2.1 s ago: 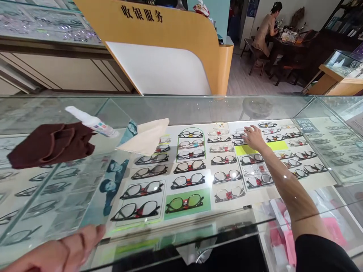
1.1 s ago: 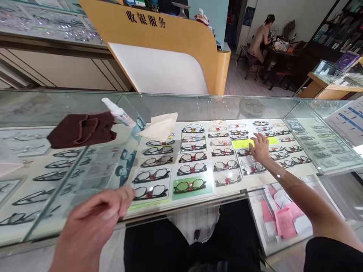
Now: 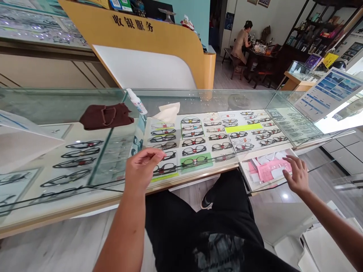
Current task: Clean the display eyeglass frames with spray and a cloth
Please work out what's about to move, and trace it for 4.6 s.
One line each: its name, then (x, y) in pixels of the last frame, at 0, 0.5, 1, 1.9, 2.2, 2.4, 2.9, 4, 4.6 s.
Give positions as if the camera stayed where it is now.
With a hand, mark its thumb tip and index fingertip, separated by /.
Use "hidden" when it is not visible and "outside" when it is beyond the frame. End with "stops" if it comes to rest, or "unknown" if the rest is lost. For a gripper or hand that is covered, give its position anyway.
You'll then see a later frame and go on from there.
white drawer with yellow lens case and packets: (184, 184) (184, 184) (191, 178) (195, 190) stops
white drawer with pink and white cloths: (270, 168) (258, 161) hidden hidden hidden hidden hidden hidden hidden
glass display case door: (289, 170) (282, 149) (277, 148) (280, 147) stops
glass display case door: hidden hidden (190, 172) (191, 198) stops
bunch of translucent pinkish-grey eyeglasses: (223, 152) (223, 152) (223, 152) (223, 152) (223, 152) (223, 152) (222, 149) (229, 172) (237, 147)
left hand: (164, 152)/(160, 154) (182, 189)/(181, 195) (181, 180)/(179, 182) (195, 220)/(190, 223) (215, 191)/(214, 202) (224, 167)/(226, 165) (224, 157)/(222, 155) (229, 177)/(225, 176) (233, 154)/(230, 153)
right hand: (283, 169)/(281, 158) (269, 143)/(268, 136) (273, 144)/(268, 138) (269, 143)/(266, 136) (268, 142)/(266, 136) (268, 143)/(265, 137) (269, 146)/(266, 139) (265, 141)/(263, 136) (264, 141)/(263, 136)

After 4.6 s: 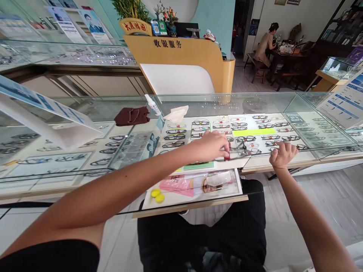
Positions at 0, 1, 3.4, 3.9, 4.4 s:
bunch of translucent pinkish-grey eyeglasses: (235, 151) (225, 135) (221, 134) stops
left hand: (229, 157)/(226, 156) (222, 136)/(219, 136) unknown
right hand: (273, 148)/(273, 142) (272, 147)/(273, 142) (263, 138)/(264, 134) stops

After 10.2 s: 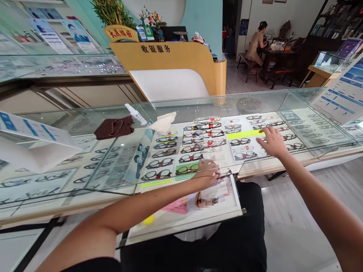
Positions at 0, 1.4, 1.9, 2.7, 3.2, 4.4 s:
bunch of thin clear-rimmed eyeglasses: (220, 174) (208, 112) stops
bunch of dark round eyeglasses: (189, 164) (189, 164) (189, 164) (189, 164) (193, 162) (202, 208)
left hand: (218, 175)/(218, 175) (211, 112)/(206, 113) (205, 118)/(203, 122) (190, 172)/(189, 166) (194, 167)/(191, 166) (199, 214)/(193, 212)

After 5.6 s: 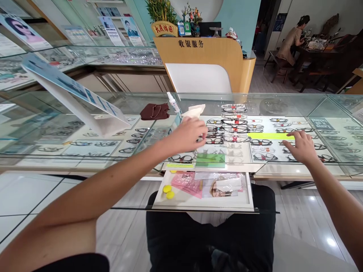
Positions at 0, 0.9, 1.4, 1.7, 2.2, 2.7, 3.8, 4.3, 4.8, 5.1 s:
bunch of black eyeglasses with red tags: (214, 138) hidden hidden hidden (217, 187) (202, 103) (205, 117) stops
left hand: (205, 142)/(201, 144) (217, 144)/(218, 139) unknown

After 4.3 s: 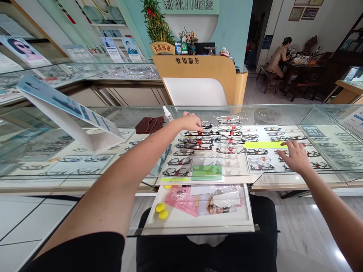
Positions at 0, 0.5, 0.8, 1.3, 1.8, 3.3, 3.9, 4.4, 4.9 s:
cream cleaning cloth: hidden hidden hidden (190, 121) (181, 127) (138, 157) (132, 156) (139, 151) (141, 150)
bunch of black and pale-rimmed eyeglasses: hidden hidden hidden hidden hidden hidden hidden (199, 169) (181, 134)

